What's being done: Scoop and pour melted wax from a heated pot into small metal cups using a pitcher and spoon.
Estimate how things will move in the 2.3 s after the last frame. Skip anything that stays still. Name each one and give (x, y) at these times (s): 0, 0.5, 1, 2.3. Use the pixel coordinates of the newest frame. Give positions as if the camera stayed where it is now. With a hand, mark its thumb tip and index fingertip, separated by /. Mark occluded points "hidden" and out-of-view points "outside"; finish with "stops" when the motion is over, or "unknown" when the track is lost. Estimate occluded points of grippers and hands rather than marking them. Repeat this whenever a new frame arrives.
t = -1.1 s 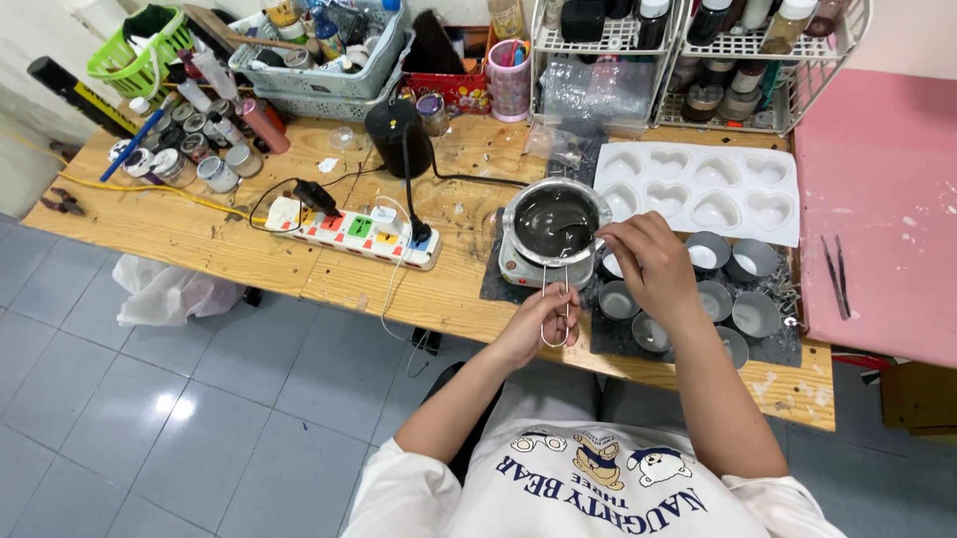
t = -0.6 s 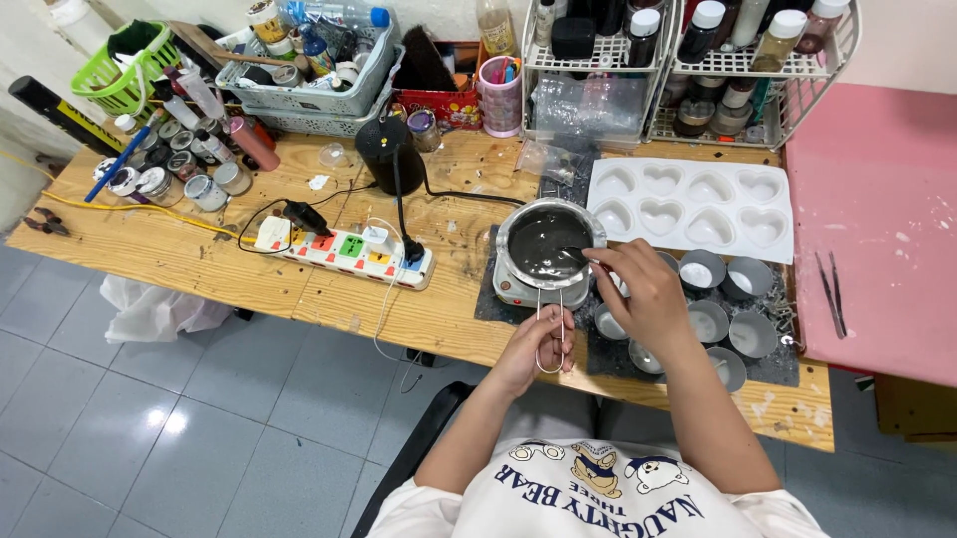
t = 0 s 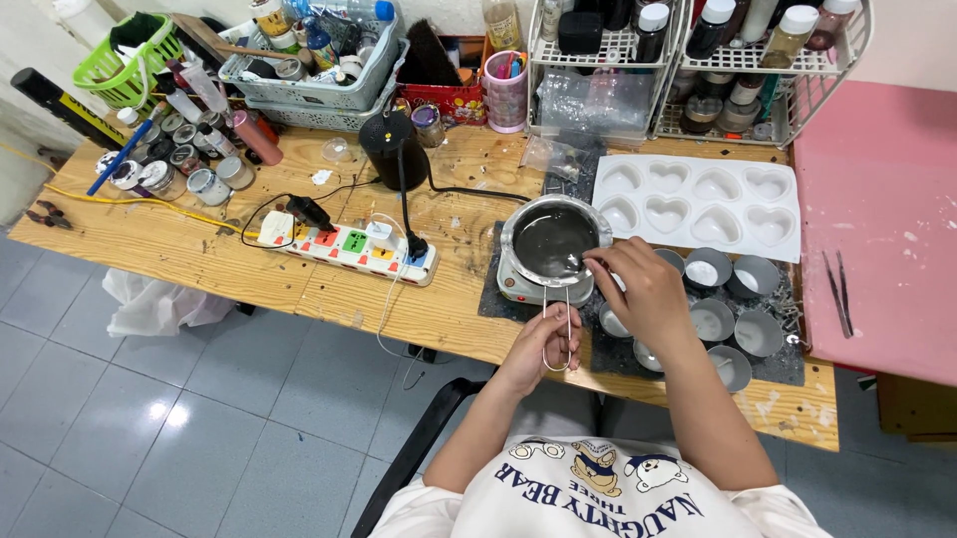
small metal spoon: (580, 265) (581, 248) (582, 241) (590, 229)
right hand: (593, 267)/(591, 257) (597, 258)/(593, 247) (601, 249)/(595, 239) (612, 237)/(607, 229)

